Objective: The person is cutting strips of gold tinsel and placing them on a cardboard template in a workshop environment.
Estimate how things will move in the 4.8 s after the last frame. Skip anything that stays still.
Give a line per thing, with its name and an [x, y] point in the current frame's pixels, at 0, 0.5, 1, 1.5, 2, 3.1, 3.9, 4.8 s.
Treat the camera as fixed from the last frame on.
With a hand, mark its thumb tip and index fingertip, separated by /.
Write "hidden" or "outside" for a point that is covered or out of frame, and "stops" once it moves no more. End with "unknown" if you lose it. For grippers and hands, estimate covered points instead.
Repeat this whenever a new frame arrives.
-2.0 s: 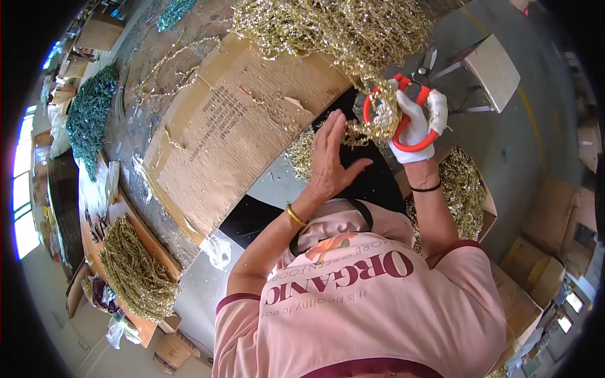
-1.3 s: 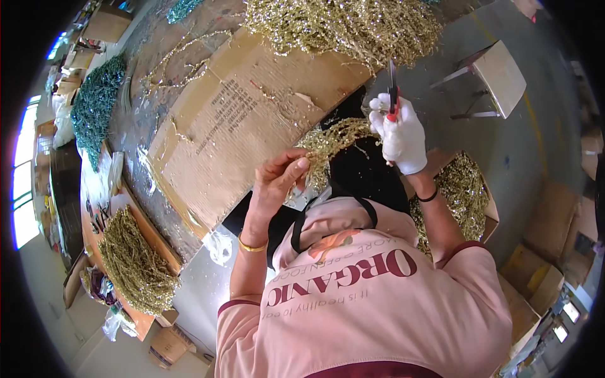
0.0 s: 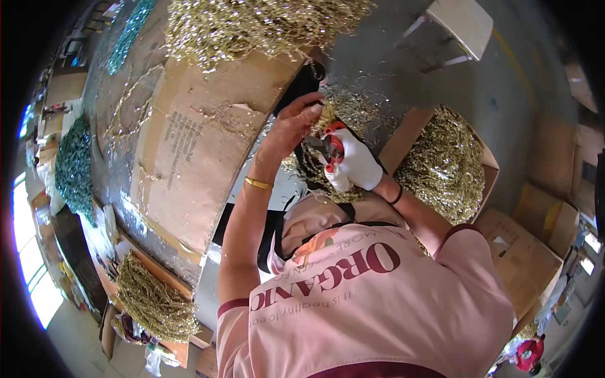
red-handled scissors: [330, 147] [341, 118] [358, 69] [234, 81] [250, 55] [169, 122] stops
bundle of gold tinsel strands: [324, 128] [320, 162] [254, 196] [268, 192] [246, 212] [232, 192] [186, 180] [134, 186]
left hand: [320, 110]/[327, 104] [299, 154]/[305, 139] [233, 215]/[229, 205] [268, 207]/[263, 200] [251, 219]/[243, 215] [201, 201]/[199, 205] [141, 223]/[135, 224] [58, 224]/[67, 205]
right hand: [326, 157]/[327, 138] [338, 128]/[332, 121] [335, 77]/[340, 63] [240, 86]/[236, 66] [258, 60]/[248, 40] [222, 174]/[228, 197] [235, 149]/[224, 145] [233, 150]/[225, 138]

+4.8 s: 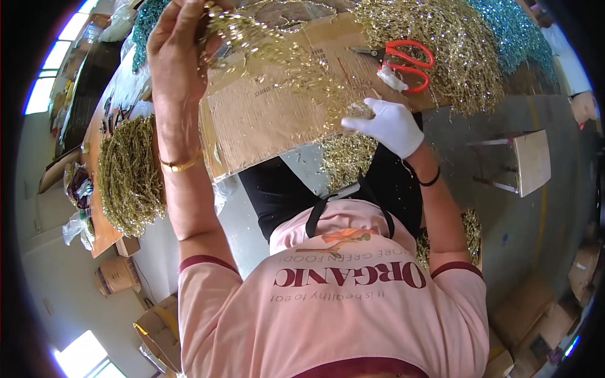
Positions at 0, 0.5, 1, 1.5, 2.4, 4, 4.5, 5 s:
bundle of gold tinsel strands: [279, 59] [260, 45] [261, 35] [266, 32] [258, 37] [281, 112] [272, 123] [280, 114]
left hand: outside outside outside outside outside/[200, 4] [172, 109]/[180, 104] [140, 118]/[148, 112] [134, 112]/[147, 102]
right hand: [354, 117]/[352, 104] [414, 74]/[402, 60] [394, 79]/[400, 64] [311, 50]/[313, 47] [297, 27]/[285, 37] [369, 130]/[368, 124] [374, 140]/[371, 145] [390, 127]/[383, 130]

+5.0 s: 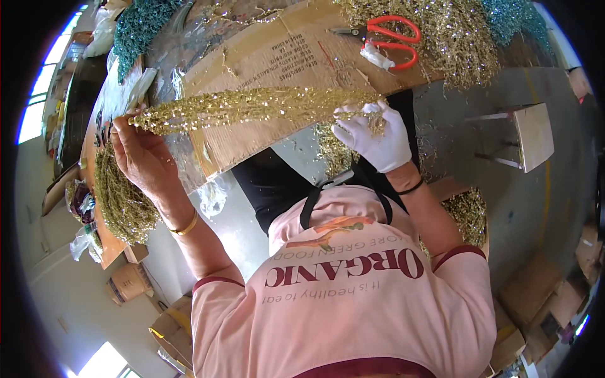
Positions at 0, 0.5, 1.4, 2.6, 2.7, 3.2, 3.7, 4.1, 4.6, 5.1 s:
bundle of gold tinsel strands: [257, 106] [266, 98] [212, 59] [219, 34] [203, 35] [192, 5] [286, 130] [273, 124] stops
left hand: [114, 127]/[126, 115] [134, 122]/[143, 106] unknown
right hand: [379, 107]/[371, 110] [391, 78]/[381, 90] [273, 137]/[270, 109] [416, 86]/[410, 77] [389, 91]/[372, 87] [176, 53]/outside [385, 133]/[367, 119] [354, 100]/[342, 82] [359, 92]/[344, 78] [361, 92]/[345, 77]

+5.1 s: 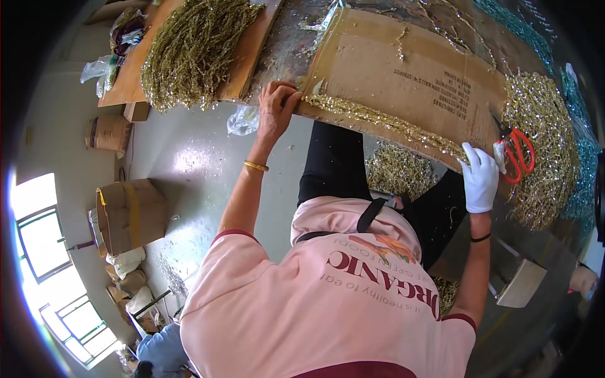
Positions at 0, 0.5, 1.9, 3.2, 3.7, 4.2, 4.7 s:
left hand: [297, 95]/[293, 94] [298, 96]/[297, 93] [295, 102]/[294, 95] [437, 151]/[450, 137] [442, 159]/[457, 149] [287, 106]/[289, 92] [293, 104]/[297, 99]
right hand: [463, 162]/[466, 143] [457, 159]/[462, 143] [459, 161]/[470, 146] [458, 165]/[460, 159] [451, 164]/[462, 148] [457, 160]/[461, 147] [460, 166]/[463, 153]

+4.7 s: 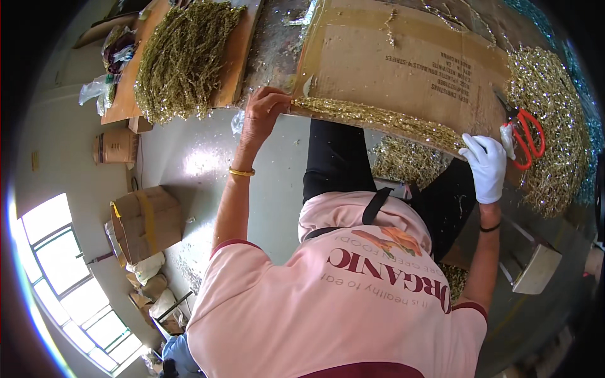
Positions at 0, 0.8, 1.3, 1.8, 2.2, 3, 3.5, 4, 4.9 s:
red-handled scissors: [520, 132] [520, 132] [520, 132] [520, 132] [520, 132] [510, 124] [510, 124] [500, 193] [463, 197]
bundle of gold tinsel strands: [380, 118] [386, 120] [388, 119] [389, 119] [395, 121] stops
left hand: [284, 104]/[287, 98] [442, 142]/[450, 138] [440, 141]/[450, 138] [449, 147]/[459, 137] [449, 143]/[457, 138] [448, 145]/[456, 139] stops
right hand: [464, 150]/[466, 136] [454, 149]/[460, 137] [460, 152]/[468, 140] [461, 150]/[467, 139] [473, 151]/[476, 147] [511, 135]/[525, 122] [514, 139]/[521, 127] [501, 190]/[486, 177] [449, 206]/[444, 192]

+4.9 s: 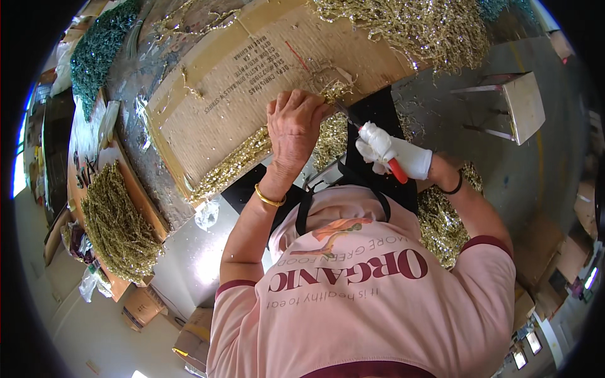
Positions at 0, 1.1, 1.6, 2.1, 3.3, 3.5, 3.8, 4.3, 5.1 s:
red-handled scissors: [371, 140] [358, 147] [360, 148] [360, 145] [365, 143] [366, 142] [366, 140] [365, 142] [361, 146]
right hand: [368, 157]/[357, 148] [354, 156]/[366, 151] [354, 162]/[358, 152] [358, 152]/[349, 144] [357, 152]/[357, 154] [356, 148]/[353, 157] [356, 148]/[352, 154] [356, 152]/[351, 158] [358, 160]/[353, 152]

